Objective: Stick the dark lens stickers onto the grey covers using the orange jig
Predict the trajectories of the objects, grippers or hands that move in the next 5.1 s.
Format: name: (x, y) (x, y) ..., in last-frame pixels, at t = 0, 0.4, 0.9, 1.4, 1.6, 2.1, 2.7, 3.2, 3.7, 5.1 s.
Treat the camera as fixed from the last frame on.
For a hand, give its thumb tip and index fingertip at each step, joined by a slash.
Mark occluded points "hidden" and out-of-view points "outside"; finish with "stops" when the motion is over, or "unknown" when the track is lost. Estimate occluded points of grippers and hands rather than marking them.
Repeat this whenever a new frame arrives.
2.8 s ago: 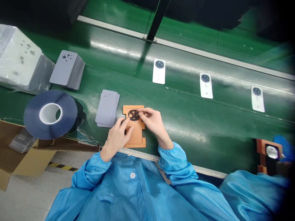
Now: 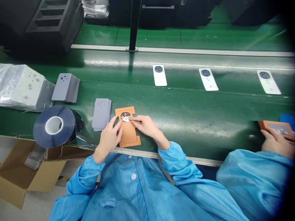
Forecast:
dark round lens sticker: (125, 117) (126, 117) (126, 117) hidden hidden hidden hidden hidden (104, 121) (88, 76)
grey and white phone cover: hidden (102, 112) (98, 113) (125, 124) (127, 128) (127, 127) (125, 126) (124, 128) (104, 132) (91, 82)
left hand: (121, 128)/(122, 120) (112, 121)/(111, 119) (93, 121)/(91, 120) (124, 140)/(117, 129) (129, 148)/(130, 135) (128, 145)/(129, 133) (128, 145)/(129, 134) (129, 145)/(129, 133) (112, 132)/(109, 125) (91, 139)/(93, 144)
right hand: (132, 121)/(128, 120) (133, 122)/(129, 121) (133, 121)/(130, 119) (130, 120)/(128, 106) (132, 123)/(127, 110) (132, 119)/(129, 109) (122, 132)/(121, 119) (128, 126)/(131, 117) (122, 135)/(119, 128) (101, 114)/(104, 117)

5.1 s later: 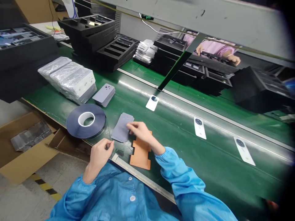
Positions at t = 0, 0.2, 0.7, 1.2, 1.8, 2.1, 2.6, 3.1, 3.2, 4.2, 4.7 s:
dark round lens sticker: hidden hidden (115, 136) (114, 135) (105, 135) (121, 142) (146, 139) (144, 137) stops
left hand: (112, 142)/(111, 148) (119, 148)/(117, 153) (107, 139)/(105, 139) (112, 141)/(114, 140) (99, 139)/(100, 139) (116, 143)/(115, 144) (137, 138)/(136, 140) (138, 140)/(140, 138) (138, 142)/(141, 138) (137, 145)/(142, 139) (137, 147)/(140, 138)
right hand: (128, 125)/(127, 128) (114, 140)/(117, 144) (118, 141)/(119, 146) (117, 142)/(113, 145) (120, 140)/(116, 138) (131, 138)/(128, 138) (150, 139)/(148, 136) (149, 137)/(146, 134) (149, 137)/(146, 134) (149, 137)/(145, 133) (150, 136)/(145, 132)

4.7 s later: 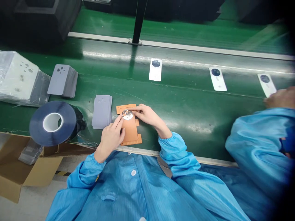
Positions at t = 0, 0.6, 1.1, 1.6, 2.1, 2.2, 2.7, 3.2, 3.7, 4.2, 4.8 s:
dark round lens sticker: (127, 114) (127, 114) (127, 114) hidden hidden hidden hidden hidden hidden hidden (98, 104)
grey and white phone cover: (101, 111) (101, 111) (98, 113) (126, 123) (130, 125) (130, 125) (129, 126) (127, 123) (125, 127) (115, 133) (102, 115)
left hand: (123, 129)/(124, 118) (117, 132)/(117, 127) (97, 123)/(91, 120) (124, 135)/(118, 133) (132, 146)/(130, 132) (132, 146)/(132, 133) (129, 144)/(132, 134) (128, 143)/(131, 134) (124, 135)/(123, 127) (117, 127)/(119, 124) (102, 123)/(106, 120)
right hand: (134, 112)/(128, 109) (136, 110)/(132, 109) (136, 114)/(133, 113) (131, 117)/(130, 98) (135, 117)/(128, 105) (135, 117)/(128, 106) (133, 118)/(127, 109) (122, 128)/(120, 115) (129, 127)/(128, 118) (128, 133)/(124, 124) (119, 116)/(118, 108)

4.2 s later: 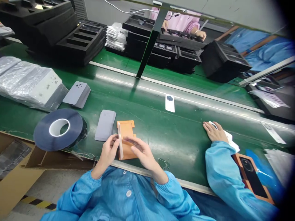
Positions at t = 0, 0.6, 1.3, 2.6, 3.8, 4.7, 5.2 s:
dark round lens sticker: hidden (113, 117) (130, 89) (142, 92) stops
grey and white phone cover: (121, 142) (115, 127) (129, 93) (141, 97) stops
dark round lens sticker: hidden hidden hidden hidden (81, 138) (126, 135) (128, 134)
left hand: (119, 139)/(119, 138) (106, 133)/(108, 132) (78, 148)/(80, 146) (68, 150)/(73, 158) (75, 143)/(76, 143) (121, 133)/(120, 136) (123, 131)/(123, 135)
right hand: (129, 146)/(126, 137) (122, 130)/(121, 123) (132, 95)/(133, 95) (74, 145)/(84, 145) (100, 146)/(94, 150) (131, 132)/(129, 130) (133, 132)/(131, 131)

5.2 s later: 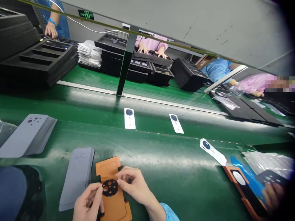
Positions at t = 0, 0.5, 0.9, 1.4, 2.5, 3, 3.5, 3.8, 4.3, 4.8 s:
dark round lens sticker: (110, 188) (107, 190) (107, 186) (107, 176) stops
left hand: (101, 186)/(103, 189) (100, 188)/(101, 189) (99, 189)/(100, 185) (102, 195)/(104, 183) (105, 190)/(105, 176) (103, 197)/(105, 177) (105, 200)/(104, 177) (106, 201)/(104, 176) (104, 200)/(104, 176) (102, 194)/(104, 177)
right hand: (116, 182)/(114, 179) (115, 183)/(113, 180) (113, 179)/(112, 175) (113, 171)/(112, 167) (115, 169)/(108, 166) (115, 169)/(109, 164) (118, 170)/(114, 164) (114, 186)/(109, 182) (113, 188)/(109, 181) (113, 190)/(109, 182)

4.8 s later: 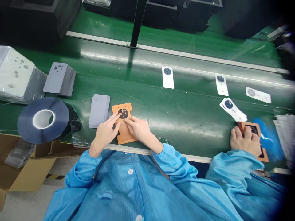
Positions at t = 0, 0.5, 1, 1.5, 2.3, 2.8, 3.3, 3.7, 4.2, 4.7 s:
grey and white phone cover: hidden (97, 111) (97, 111) (98, 110) (97, 109) (98, 111) (99, 110) (107, 110) (125, 122) (125, 123)
left hand: (119, 123)/(120, 115) (119, 125)/(120, 116) (112, 123)/(114, 122) (96, 119)/(90, 117) (90, 116)/(87, 113) (91, 118)/(89, 113) (91, 118)/(90, 117) (101, 121)/(97, 122) (122, 136)/(119, 128) (126, 141)/(128, 133)
right hand: (127, 124)/(124, 121) (128, 124)/(124, 121) (128, 124)/(124, 122) (123, 124)/(118, 121) (120, 123)/(118, 116) (122, 125)/(118, 116) (122, 128)/(116, 120) (126, 121)/(123, 113) (130, 116)/(127, 103) (129, 118)/(126, 107)

